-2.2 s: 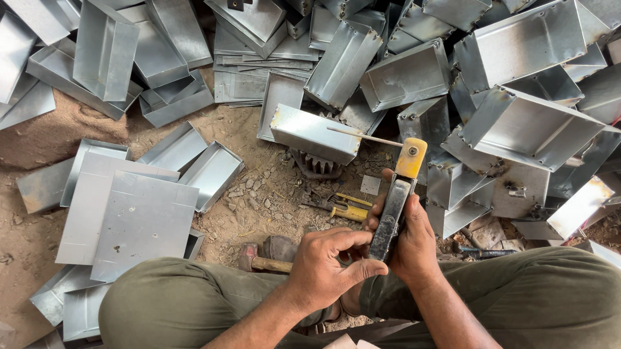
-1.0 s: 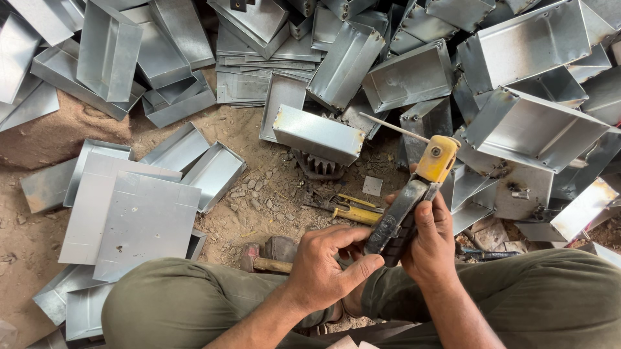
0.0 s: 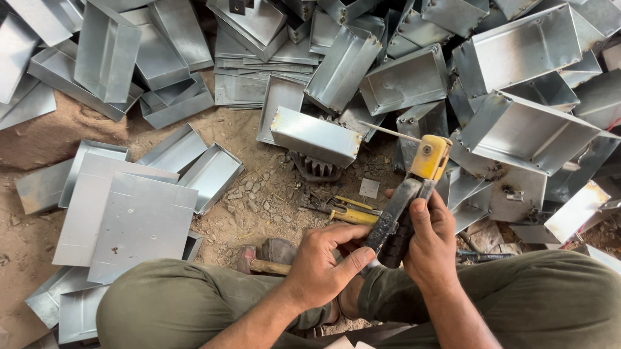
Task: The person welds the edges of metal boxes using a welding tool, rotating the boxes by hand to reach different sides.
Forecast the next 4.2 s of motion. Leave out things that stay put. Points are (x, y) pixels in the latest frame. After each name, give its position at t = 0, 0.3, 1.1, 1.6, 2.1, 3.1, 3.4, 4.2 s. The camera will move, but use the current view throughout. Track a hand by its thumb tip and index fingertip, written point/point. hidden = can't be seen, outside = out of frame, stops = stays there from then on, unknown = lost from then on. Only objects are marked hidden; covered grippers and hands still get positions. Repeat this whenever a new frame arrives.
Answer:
yellow and black welding electrode holder: (409, 197) (402, 197) (397, 197) (410, 199) (412, 199) (403, 200) (402, 202) (427, 198)
left hand: (372, 252)/(376, 231) (378, 260)/(380, 242) (377, 262)/(380, 245) (370, 256)/(376, 243) (369, 253)/(373, 242) (363, 246)/(366, 230) (369, 249)/(367, 235) (336, 197)/(331, 174)
right hand: (421, 201)/(404, 187) (417, 197)/(386, 194) (413, 197)/(383, 191) (405, 202)/(404, 183) (395, 208)/(404, 191) (388, 211)/(398, 191) (377, 214)/(401, 189) (407, 203)/(414, 192)

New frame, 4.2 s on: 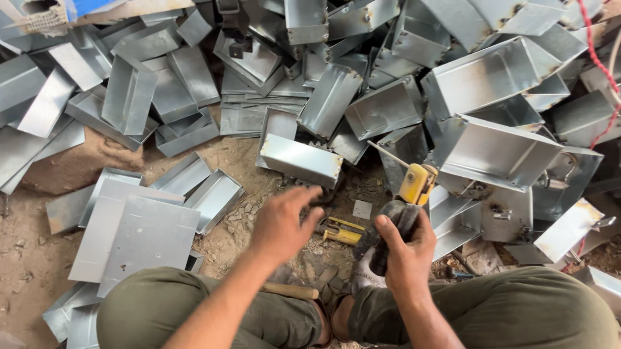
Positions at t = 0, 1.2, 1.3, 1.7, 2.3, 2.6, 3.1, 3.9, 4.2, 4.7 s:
yellow and black welding electrode holder: (402, 213) (411, 211) (410, 210) (413, 210) (391, 213) (374, 213) (374, 216) (379, 218) (371, 217) (370, 218)
left hand: (322, 214)/(319, 193) (317, 182)/(306, 175) (314, 168)/(314, 157) (303, 144)/(304, 149) (295, 164)/(297, 153) (296, 175)/(298, 157) stops
right hand: (382, 218)/(391, 208) (393, 214)/(400, 206) (392, 215)/(398, 206) (395, 212)/(400, 205) (368, 217)/(379, 211) (353, 218)/(364, 216) (354, 219)/(363, 217) (357, 222)/(368, 223) (352, 220)/(360, 219) (352, 222)/(361, 216)

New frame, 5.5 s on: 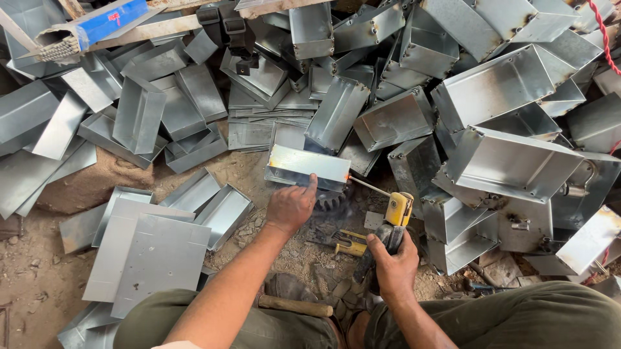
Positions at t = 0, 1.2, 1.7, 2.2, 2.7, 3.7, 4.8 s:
left hand: (311, 194)/(313, 174) (312, 194)/(314, 175) (312, 190)/(314, 171) (309, 172)/(307, 178) (328, 206)/(317, 202) (368, 276)/(354, 276) (369, 279)/(358, 273)
right hand: (372, 236)/(380, 236) (385, 234)/(394, 232) (376, 230)/(383, 230) (376, 230)/(383, 228) (369, 234)/(377, 234) (365, 239)/(374, 238) (365, 241)/(374, 240)

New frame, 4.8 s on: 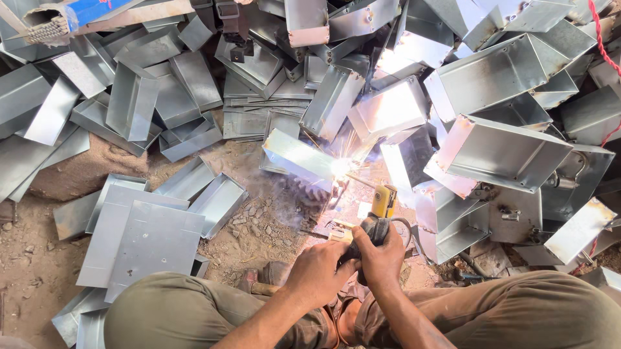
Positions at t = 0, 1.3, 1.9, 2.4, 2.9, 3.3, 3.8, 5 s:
yellow and black welding electrode holder: (375, 228) (379, 221) (380, 221) (386, 221) (383, 221) (388, 222) (386, 221) (384, 230)
left hand: (360, 264)/(350, 258) (358, 261)/(346, 254) (359, 261)/(350, 247) (360, 261)/(351, 253) (360, 264)/(348, 256) (348, 262)/(367, 245) (360, 260)/(350, 252) (364, 287)/(349, 271)
right hand: (357, 228)/(367, 227) (363, 221)/(368, 221) (362, 221)/(368, 217) (368, 221)/(375, 221) (366, 221)/(371, 222) (368, 221)/(377, 222) (368, 221)/(374, 221) (365, 241)/(379, 233)

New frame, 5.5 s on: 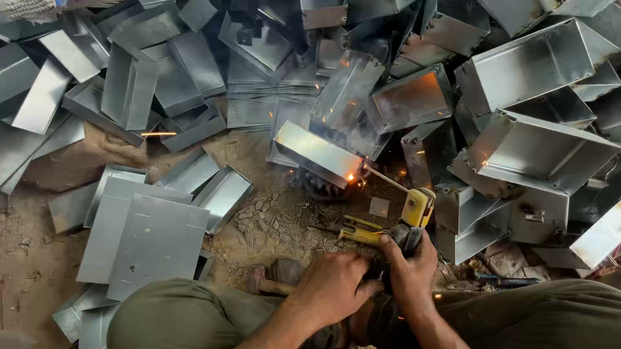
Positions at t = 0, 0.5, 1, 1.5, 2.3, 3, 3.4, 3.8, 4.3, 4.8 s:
yellow and black welding electrode holder: (406, 236) (404, 231) (404, 227) (409, 223) (422, 219) (408, 213) (403, 214) (401, 216) stops
galvanized metal box with scorched corners: (317, 155) (317, 155) (317, 155) (317, 155) (319, 169) (271, 183) (260, 172) (262, 176) (265, 180) (280, 181)
left hand: (378, 290)/(360, 276) (375, 283)/(361, 270) (373, 280)/(357, 271) (359, 260)/(343, 235) (303, 140)/(303, 147) (260, 153)/(260, 162) (250, 145)/(251, 152) (249, 145)/(249, 153) (245, 153)/(245, 153) (255, 159)/(250, 158)
right hand: (385, 238)/(397, 235) (382, 232)/(389, 230) (380, 231)/(389, 224) (386, 226)/(394, 221) (398, 218)/(406, 215) (389, 215)/(395, 213) (384, 217)/(391, 212) (382, 217)/(390, 214) stops

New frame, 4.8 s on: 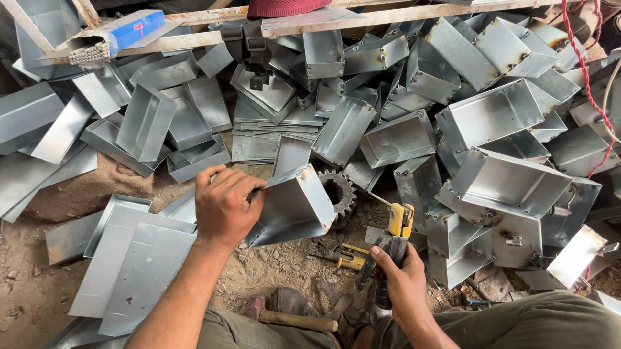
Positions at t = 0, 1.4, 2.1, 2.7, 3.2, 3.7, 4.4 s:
yellow and black welding electrode holder: (394, 246) (378, 241) (378, 242) (378, 244) (382, 249) (376, 240) (385, 243)
galvanized metal box with scorched corners: (286, 207) (358, 173) (516, 114) (503, 113) (503, 113) hidden hidden
left hand: (264, 187)/(261, 186) (350, 149)/(340, 148) (536, 75)/(532, 78) (305, 236)/(299, 223) (319, 258)/(313, 241) (365, 279)/(353, 270) (325, 291)/(313, 276)
right hand: (376, 248)/(382, 245) (359, 244)/(366, 242) (365, 247)/(378, 241) (353, 248)/(364, 247) (367, 252)/(371, 246) (368, 243)/(369, 231) (373, 249)/(375, 241)

